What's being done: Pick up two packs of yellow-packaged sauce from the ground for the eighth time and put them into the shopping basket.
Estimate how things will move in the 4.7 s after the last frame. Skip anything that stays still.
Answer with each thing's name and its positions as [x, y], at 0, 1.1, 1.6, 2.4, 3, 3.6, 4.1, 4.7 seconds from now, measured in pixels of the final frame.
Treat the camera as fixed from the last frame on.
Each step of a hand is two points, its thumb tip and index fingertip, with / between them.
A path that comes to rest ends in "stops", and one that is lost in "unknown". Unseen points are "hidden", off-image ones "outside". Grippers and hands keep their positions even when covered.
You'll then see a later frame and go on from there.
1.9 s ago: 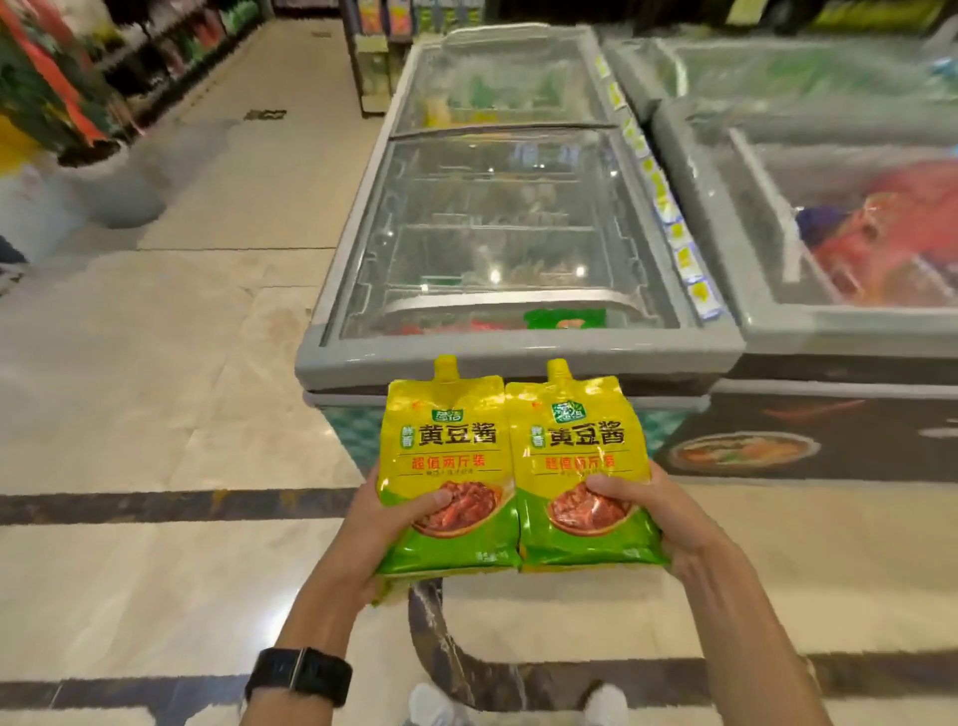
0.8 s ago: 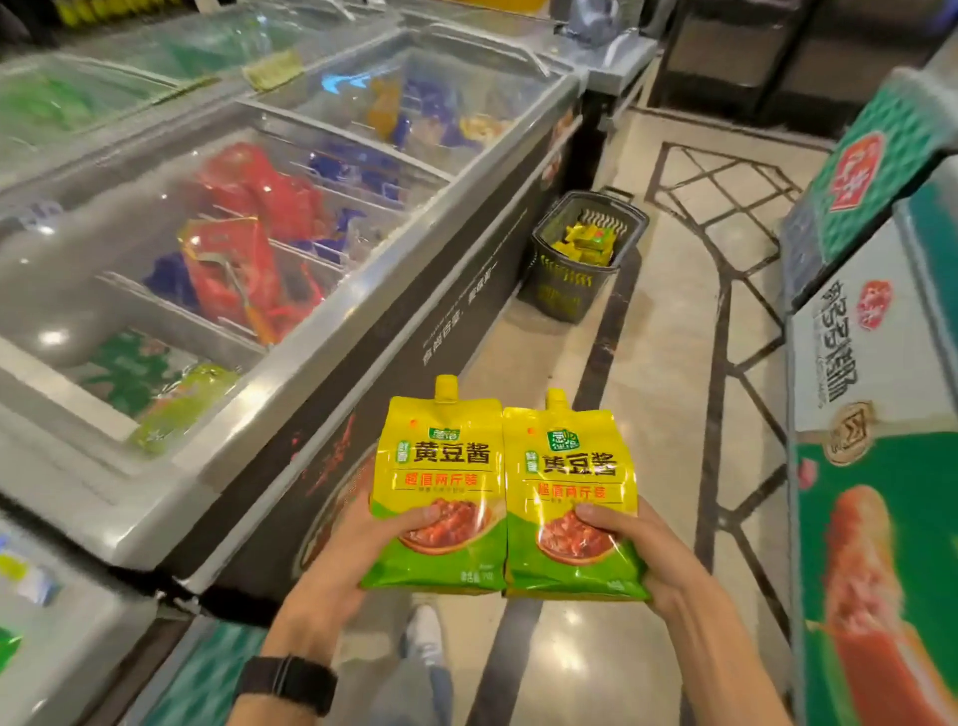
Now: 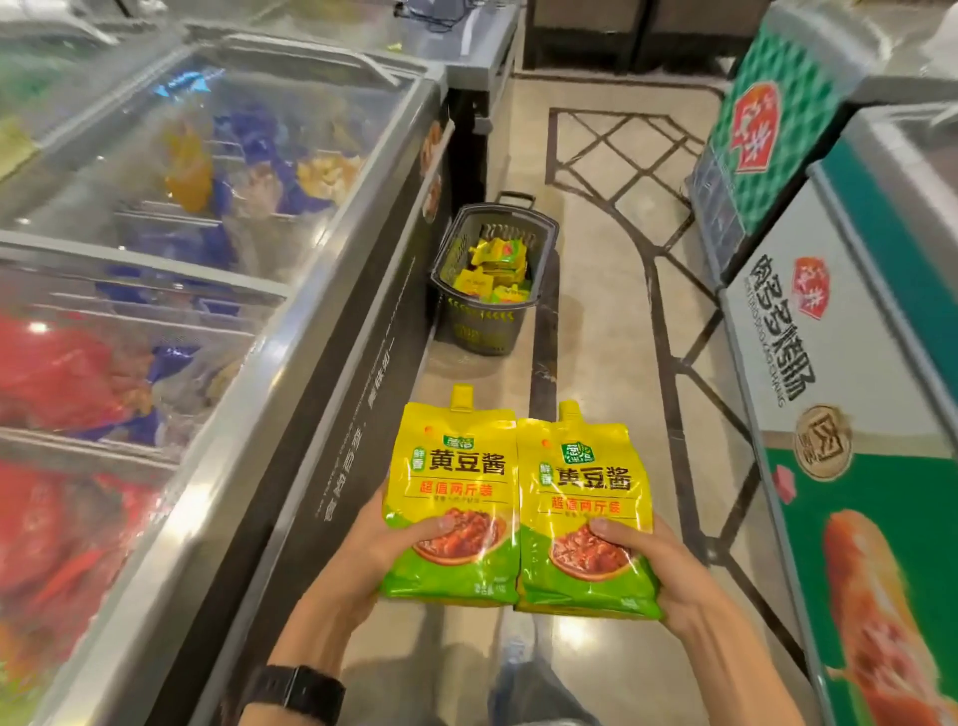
yellow-green soybean paste pouch: [452, 501] [457, 121] [489, 130] [484, 192] [502, 214] stops
yellow-green soybean paste pouch: [585, 515] [526, 228] [536, 220] [508, 280] [515, 294] [508, 299] stops
left hand: [463, 540]/[444, 485] [458, 192]/[454, 212] [481, 185]/[467, 205] [479, 233]/[468, 232] [507, 234]/[492, 250] [506, 234]/[500, 227] [517, 245]/[519, 232] [482, 287]/[483, 279]
right hand: [595, 556]/[576, 504] [519, 205]/[526, 233] [533, 198]/[538, 222] [502, 273]/[509, 276] [498, 290]/[503, 287] stops

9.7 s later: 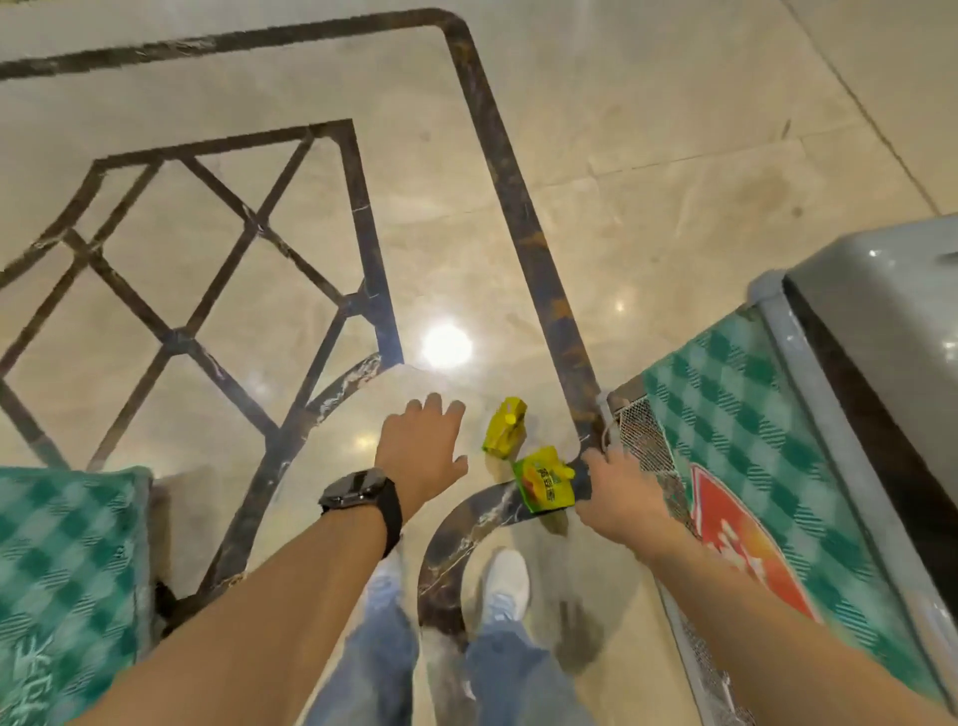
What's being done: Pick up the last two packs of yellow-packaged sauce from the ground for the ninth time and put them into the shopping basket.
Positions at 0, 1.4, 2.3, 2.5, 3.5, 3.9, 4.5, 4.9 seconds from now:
yellow-green soybean paste pouch: [504, 428] [469, 412] [472, 411] [471, 409] [454, 424] [454, 424] [453, 434] [443, 430]
yellow-green soybean paste pouch: [545, 481] [537, 459] [531, 435] [534, 436] [508, 444] [509, 444] [506, 450] [499, 447]
left hand: [468, 447]/[456, 404] [455, 403]/[446, 401] [460, 433]/[456, 402] [461, 427]/[458, 397] [451, 439]/[437, 414] [450, 439]/[438, 414] [456, 446]/[445, 425] [443, 443]/[431, 416]
right hand: [579, 496]/[587, 456] [531, 431]/[530, 427] [526, 450]/[533, 431] [524, 453]/[534, 431] [506, 441]/[510, 430] [500, 455]/[511, 436] [497, 456]/[505, 441] [489, 454]/[497, 437]

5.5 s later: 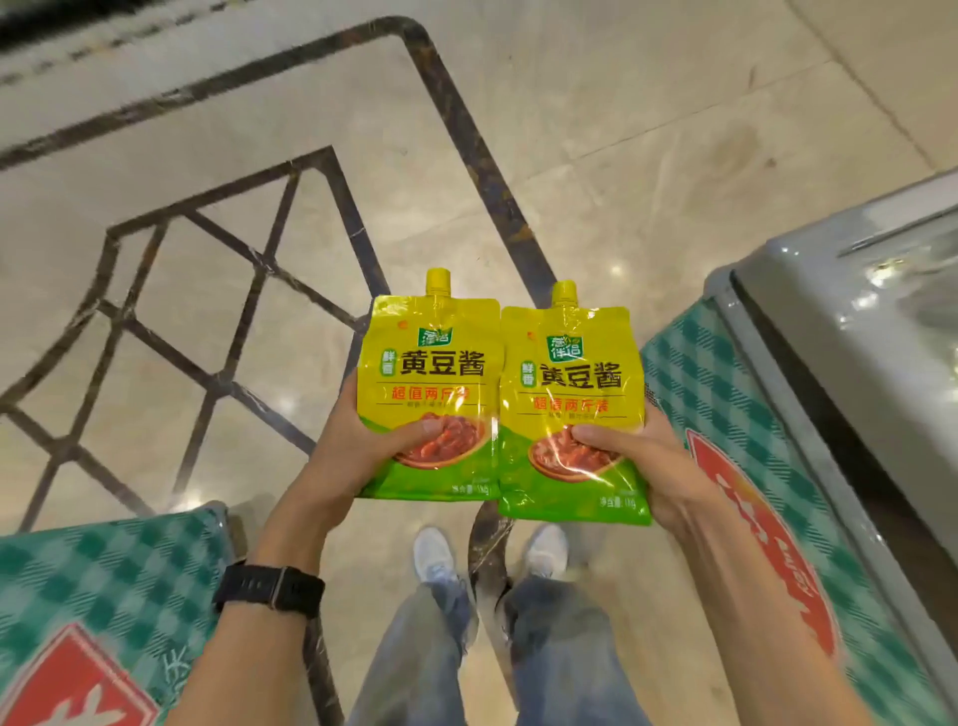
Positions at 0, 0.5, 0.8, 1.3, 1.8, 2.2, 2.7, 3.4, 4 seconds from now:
yellow-green soybean paste pouch: [431, 397] [625, 431] [835, 496] outside hidden hidden hidden hidden hidden
yellow-green soybean paste pouch: [573, 412] [931, 563] outside hidden hidden hidden hidden hidden hidden
left hand: [439, 434]/[408, 371] [643, 519]/[564, 345] [850, 604]/[760, 377] unknown
right hand: [573, 446]/[576, 396] outside/[846, 472] outside unknown

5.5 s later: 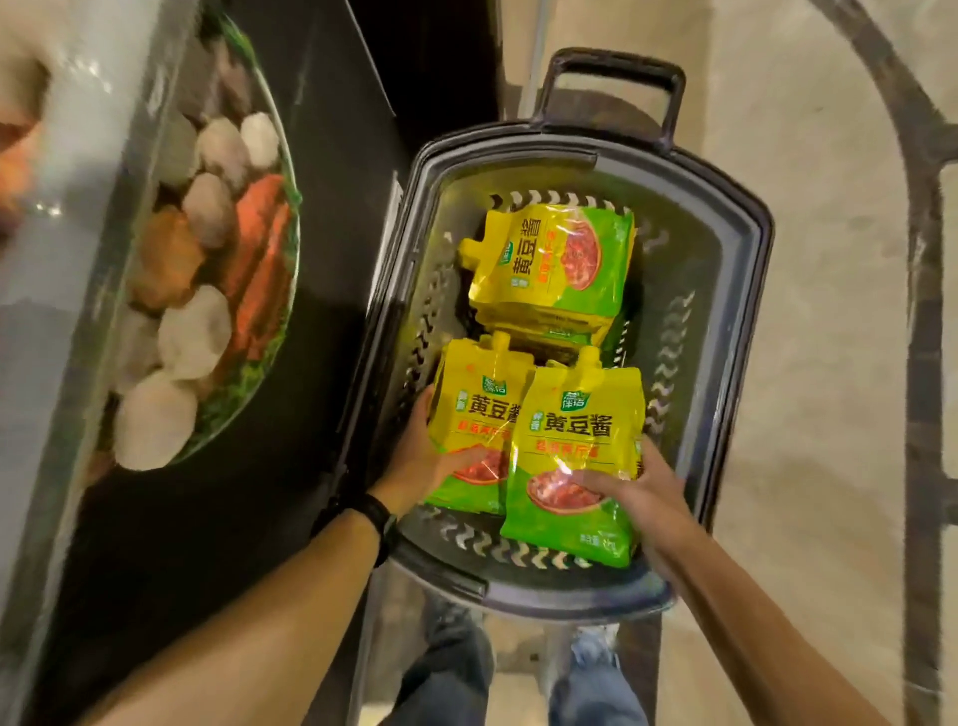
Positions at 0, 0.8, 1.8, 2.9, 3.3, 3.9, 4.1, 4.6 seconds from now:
yellow-green soybean paste pouch: [479, 427] [464, 411] stops
yellow-green soybean paste pouch: [576, 461] [578, 427] stops
left hand: [488, 460]/[442, 391] [500, 421]/[497, 377] [496, 488]/[478, 413] [510, 558]/[439, 579] [487, 553]/[411, 580] [496, 545]/[404, 565] [493, 537]/[404, 559] [512, 512]/[405, 531]
right hand: [567, 480]/[592, 433] [542, 440]/[557, 395] [590, 384]/[610, 272] [632, 174]/[573, 93] [609, 201]/[535, 111] [590, 177]/[496, 100] [588, 169]/[497, 93] [583, 156]/[494, 85]

